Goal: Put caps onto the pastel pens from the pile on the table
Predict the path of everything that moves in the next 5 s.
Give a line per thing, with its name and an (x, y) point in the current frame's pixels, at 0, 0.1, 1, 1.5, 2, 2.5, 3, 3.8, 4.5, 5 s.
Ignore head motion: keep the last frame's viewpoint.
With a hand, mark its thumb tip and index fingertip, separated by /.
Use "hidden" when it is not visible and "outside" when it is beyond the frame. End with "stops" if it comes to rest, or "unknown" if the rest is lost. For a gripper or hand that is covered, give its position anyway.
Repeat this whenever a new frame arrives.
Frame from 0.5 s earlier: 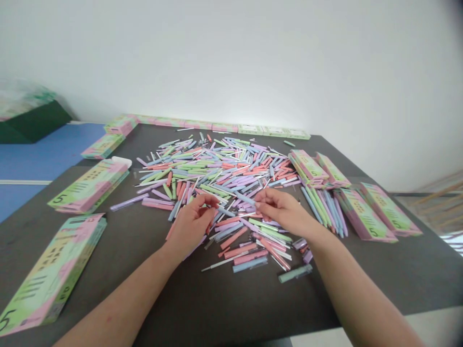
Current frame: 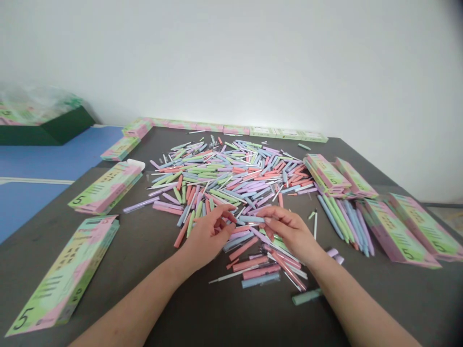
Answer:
blue pen barrel: (251, 220) (247, 222) (224, 201) (218, 205) (217, 209) (218, 210) (218, 210) (216, 210) (221, 211) (220, 211)
left hand: (236, 226)/(237, 212) (244, 233)/(245, 216) (232, 211)/(228, 212) (228, 210)/(223, 208) (225, 211)/(216, 191) (223, 212)/(216, 193) (223, 212)/(216, 194) (222, 211)/(214, 192) (228, 213)/(219, 193) (228, 214)/(219, 194)
right hand: (265, 220)/(258, 216) (261, 224)/(258, 219) (296, 204)/(289, 201) (271, 218)/(265, 215) (280, 211)/(274, 211) (277, 216)/(265, 205) (281, 219)/(267, 214) (259, 197)/(252, 184) (271, 206)/(262, 194) (276, 214)/(266, 201)

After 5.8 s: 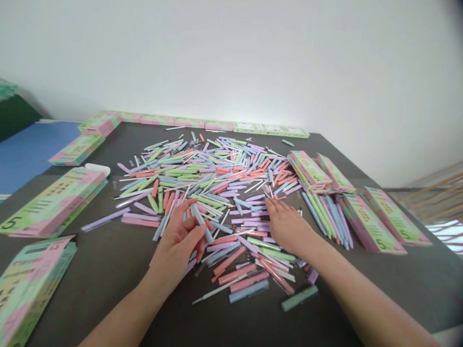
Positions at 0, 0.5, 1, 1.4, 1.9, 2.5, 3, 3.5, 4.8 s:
blue pen barrel: (202, 224) (202, 225) (204, 224) (204, 225) (206, 228) (210, 233) (216, 249) (221, 249) (217, 238)
blue pen clicker piece: hidden hidden hidden hidden hidden (238, 234) (240, 243) (238, 249) (244, 249)
left hand: (210, 225)/(202, 204) (210, 226)/(202, 205) (210, 228)/(202, 204) (210, 228)/(202, 203) (213, 229)/(204, 205) (221, 237)/(207, 216) (225, 242)/(231, 227) (230, 243)/(233, 245) (221, 233)/(214, 230)
right hand: (274, 220)/(266, 201) (269, 194)/(269, 197) (272, 189)/(271, 193) (267, 188)/(263, 189) (263, 188)/(261, 191) (240, 238)/(235, 230) (248, 246)/(238, 237) (249, 245)/(243, 247) (249, 249)/(244, 249)

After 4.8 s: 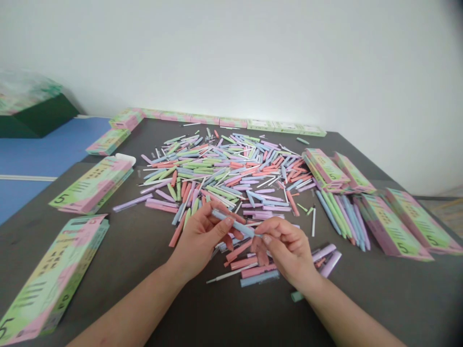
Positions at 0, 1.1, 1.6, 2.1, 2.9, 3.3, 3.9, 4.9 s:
blue pen barrel: (232, 223) (246, 230) (248, 233) (241, 222) (240, 223) (241, 220) (242, 226) (231, 224)
white ink refill: hidden hidden hidden (285, 196) (283, 189) (283, 196) (264, 213) (256, 214)
left hand: (236, 219)/(229, 216) (248, 231)/(248, 231) (248, 236)/(249, 237) (242, 227)/(239, 229) (241, 226)/(239, 232) (242, 231)/(247, 218) (237, 254)/(255, 225) (245, 231)/(241, 238)
right hand: (262, 236)/(257, 235) (264, 226)/(259, 223) (265, 221)/(258, 222) (291, 192)/(290, 197) (286, 195)/(289, 199) (280, 197)/(286, 206) (264, 210)/(260, 216) (250, 220)/(245, 219)

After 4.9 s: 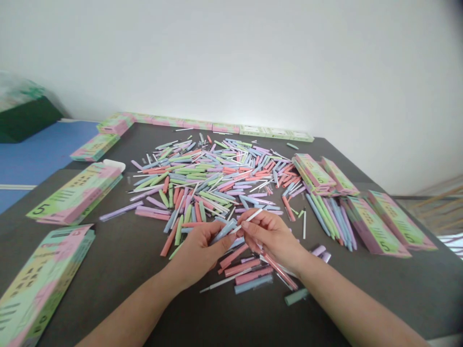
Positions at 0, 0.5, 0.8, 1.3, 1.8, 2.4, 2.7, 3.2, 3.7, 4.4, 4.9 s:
white ink refill: (249, 220) (261, 185) (258, 185) (258, 185) (261, 196) (250, 229) (249, 231) (250, 232) (251, 236) (252, 230) (270, 221)
left hand: (239, 237)/(235, 244) (231, 228)/(226, 241) (231, 228)/(227, 242) (230, 227)/(223, 242) (229, 233)/(225, 244) (229, 239)/(224, 248) (230, 239)/(229, 248) (233, 246)/(229, 254) (234, 245)/(227, 258) (239, 240)/(234, 254) (240, 243)/(244, 244)
right hand: (244, 226)/(238, 225) (277, 183)/(268, 183) (272, 183)/(267, 184) (271, 184)/(269, 187) (279, 198)/(275, 196) (282, 218)/(278, 213) (280, 222)/(275, 220) (273, 232)/(270, 227) (270, 233)/(267, 227) (268, 219)/(257, 226) (297, 209)/(286, 216)

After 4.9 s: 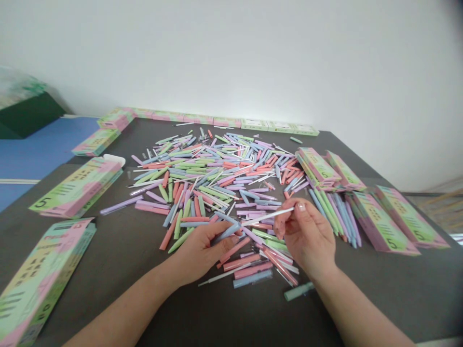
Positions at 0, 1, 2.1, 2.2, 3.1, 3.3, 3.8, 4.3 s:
blue pen barrel: (229, 231) (234, 237) (240, 237) (240, 237) (221, 214) (221, 214) (226, 219) (230, 225)
white ink refill: (268, 216) (253, 225) (254, 225) (253, 225) (232, 203) (234, 202) (233, 209) (245, 218)
blue tapered pen front section: hidden hidden hidden hidden hidden hidden (260, 198) (283, 201)
left hand: (238, 238)/(243, 239) (245, 244)/(251, 242) (239, 237)/(242, 248) (240, 236)/(243, 246) (221, 215)/(222, 224) (222, 215)/(222, 224) (227, 221)/(226, 229) (230, 228)/(231, 228)
right hand: (298, 204)/(286, 211) (264, 218)/(252, 224) (262, 215)/(253, 223) (260, 214)/(251, 223) (238, 221)/(232, 221) (227, 219)/(231, 223) (252, 204)/(258, 213) (282, 204)/(279, 199)

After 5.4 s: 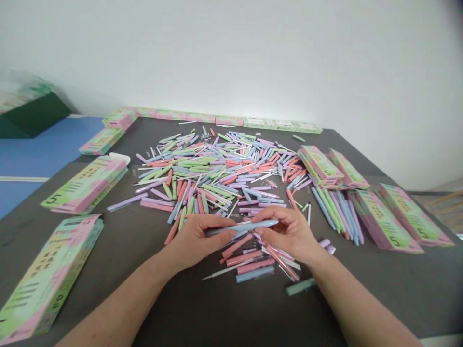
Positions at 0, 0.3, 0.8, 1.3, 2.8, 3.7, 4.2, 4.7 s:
blue pen barrel: (223, 229) (223, 228) (223, 228) (224, 226) (227, 223) (231, 221) (230, 211) (231, 213)
blue tapered pen front section: (260, 225) (257, 225) (249, 226) (247, 224) (248, 221) (258, 220) (258, 213) (256, 219)
left hand: (235, 233)/(239, 234) (235, 232)/(240, 229) (233, 232)/(239, 227) (231, 230)/(237, 223) (228, 227)/(234, 222) (227, 225)/(234, 219) unknown
right hand: (255, 232)/(254, 224) (253, 229)/(251, 226) (254, 226)/(253, 233) (255, 222)/(257, 233) (253, 220)/(254, 230) (252, 223)/(249, 218) (257, 215)/(256, 213) (252, 223)/(248, 219)

